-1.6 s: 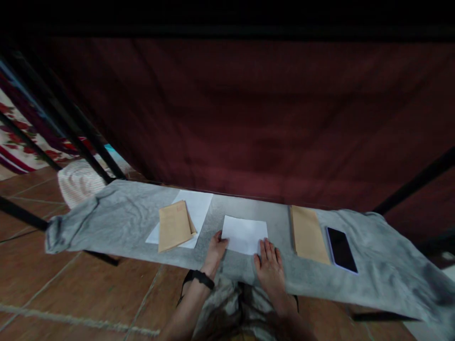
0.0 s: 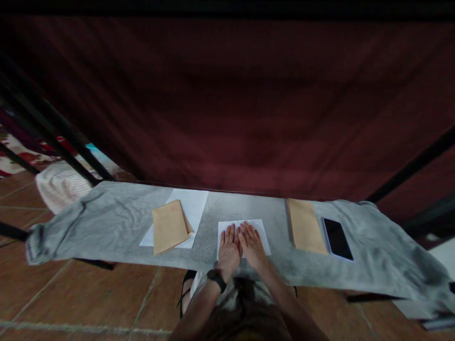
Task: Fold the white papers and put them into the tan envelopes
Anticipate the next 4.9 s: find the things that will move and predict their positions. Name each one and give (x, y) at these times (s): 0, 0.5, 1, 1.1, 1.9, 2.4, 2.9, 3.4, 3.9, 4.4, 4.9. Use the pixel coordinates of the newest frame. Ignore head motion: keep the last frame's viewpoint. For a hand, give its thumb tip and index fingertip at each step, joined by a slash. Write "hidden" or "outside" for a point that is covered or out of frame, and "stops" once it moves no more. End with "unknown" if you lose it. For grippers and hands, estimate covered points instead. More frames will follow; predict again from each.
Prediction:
folded white paper: (243, 239) (242, 239) (240, 240) (240, 239) (243, 239) (241, 239) (242, 238) (244, 238) (248, 214) (247, 243) (247, 240)
left hand: (239, 243)/(240, 228) (227, 240)/(225, 227) (252, 234)/(247, 223) (246, 234)/(241, 222) (229, 240)/(226, 226) (231, 240)/(226, 226) (231, 240)/(226, 227) (231, 240)/(226, 228) (219, 237)/(217, 225) (245, 245)/(247, 235) (235, 235)/(239, 229)
right hand: (243, 237)/(240, 227) (258, 241)/(259, 228) (261, 243)/(262, 229) (260, 243)/(262, 229) (237, 235)/(238, 224) (257, 240)/(259, 227) (266, 244)/(267, 237) (265, 239)/(264, 241) (264, 233)/(258, 227) (263, 273)/(253, 260) (262, 269)/(254, 259)

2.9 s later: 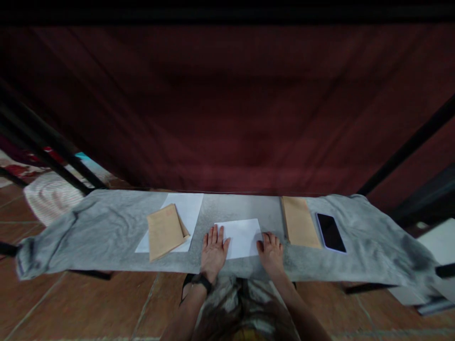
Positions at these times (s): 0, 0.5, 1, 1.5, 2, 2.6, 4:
folded white paper: (238, 239) (240, 239) (242, 215) (243, 243) (243, 240) (243, 231) (242, 235)
left hand: (227, 241)/(222, 228) (227, 241)/(222, 229) (215, 239)/(213, 227) (240, 245)/(243, 235) (231, 236)/(235, 229) (228, 239)/(228, 238) (236, 239)/(235, 226)
right hand: (262, 243)/(263, 236) (260, 238)/(259, 240) (258, 232)/(252, 226) (260, 271)/(249, 259) (258, 268)/(249, 258) (259, 230)/(261, 219) (247, 239)/(248, 226)

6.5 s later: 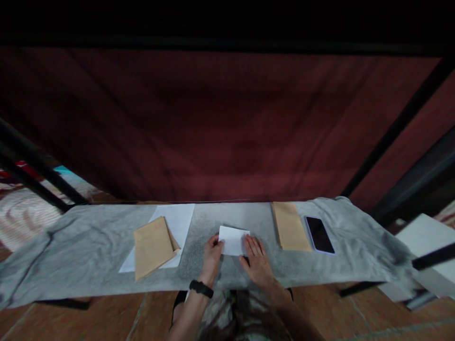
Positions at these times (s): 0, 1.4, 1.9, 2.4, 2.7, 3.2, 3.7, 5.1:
left hand: (225, 241)/(225, 238) (234, 253)/(229, 240) (227, 254)/(222, 240) (223, 254)/(219, 240) (246, 257)/(244, 241) (227, 252)/(222, 239) (224, 254)/(221, 240) (147, 274)/(152, 267)
right hand: (242, 257)/(243, 240) (239, 252)/(235, 240) (246, 249)/(246, 236) (246, 261)/(245, 245) (250, 264)/(244, 248) (248, 262)/(244, 248) (229, 250)/(228, 238) (242, 254)/(244, 239)

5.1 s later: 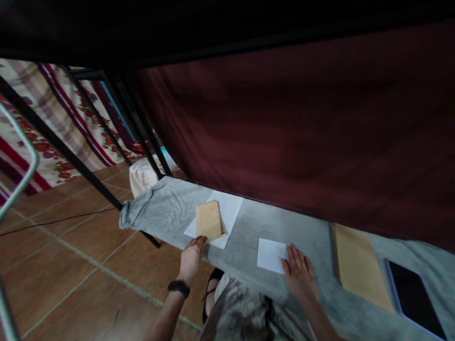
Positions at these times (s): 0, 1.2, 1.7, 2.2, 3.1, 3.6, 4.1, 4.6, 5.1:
folded white paper: (274, 256) (274, 256) (274, 256) (274, 256) (274, 256) (274, 256) (274, 256) (280, 254) (297, 243)
tan envelope: (208, 221) (253, 261) (261, 268) (266, 277) (271, 290) (278, 297) (275, 287) (244, 264) (241, 265)
left hand: (203, 243)/(206, 239) (261, 295)/(268, 255) (270, 299)/(279, 257) (277, 306)/(285, 265) (293, 323)/(295, 281) (266, 322)/(281, 278) (263, 299)/(277, 271) (238, 277)/(237, 249) (233, 280)/(233, 250)
right hand: (285, 264)/(289, 249) (277, 269)/(270, 265) (288, 273)/(283, 269) (297, 279)/(291, 274) (295, 286)/(291, 282) (301, 291)/(290, 289) unknown

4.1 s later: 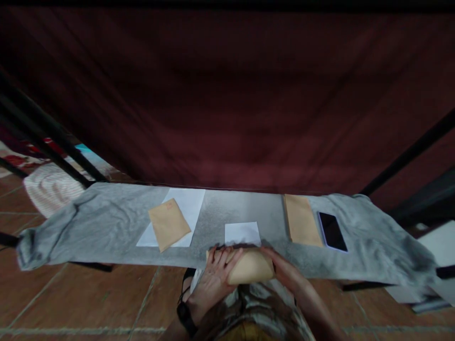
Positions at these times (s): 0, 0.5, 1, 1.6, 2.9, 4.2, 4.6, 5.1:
folded white paper: (242, 234) (244, 234) (255, 221) (251, 243) (255, 241) hidden hidden hidden
tan envelope: (241, 265) (211, 256) (208, 257) (213, 259) (231, 255) (238, 221) (235, 223) (234, 224)
left hand: (233, 280)/(241, 251) (207, 270)/(201, 244) (203, 275)/(197, 247) (204, 279)/(203, 246) (223, 271)/(226, 242) (231, 238)/(230, 226) (233, 242)/(237, 229) (245, 214)/(243, 204)

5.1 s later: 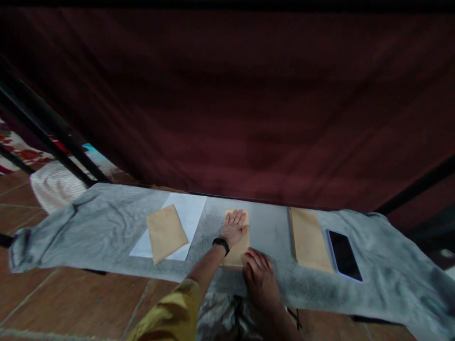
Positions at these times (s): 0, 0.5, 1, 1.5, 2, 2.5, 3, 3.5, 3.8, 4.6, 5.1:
tan envelope: (235, 238) (236, 239) (236, 239) (236, 239) (235, 238) (235, 238) (236, 237) (236, 237) (236, 237) (246, 228) (241, 239)
left hand: (247, 227)/(246, 215) (245, 247)/(250, 234) (232, 276)/(237, 263) (230, 263)/(236, 260) (245, 264)/(249, 251) (247, 233)/(246, 220) (240, 268)/(242, 250) (239, 285)/(239, 261) (228, 279)/(226, 259) (245, 252)/(239, 237) (231, 265)/(231, 247)
right hand: (251, 268)/(243, 258) (252, 267)/(244, 258) (251, 268)/(245, 260) (238, 274)/(232, 261) (242, 282)/(238, 266) (240, 281)/(239, 263) (243, 281)/(238, 262) (244, 284)/(238, 266) (247, 283)/(243, 265) (255, 256)/(247, 255) (251, 267)/(246, 275)

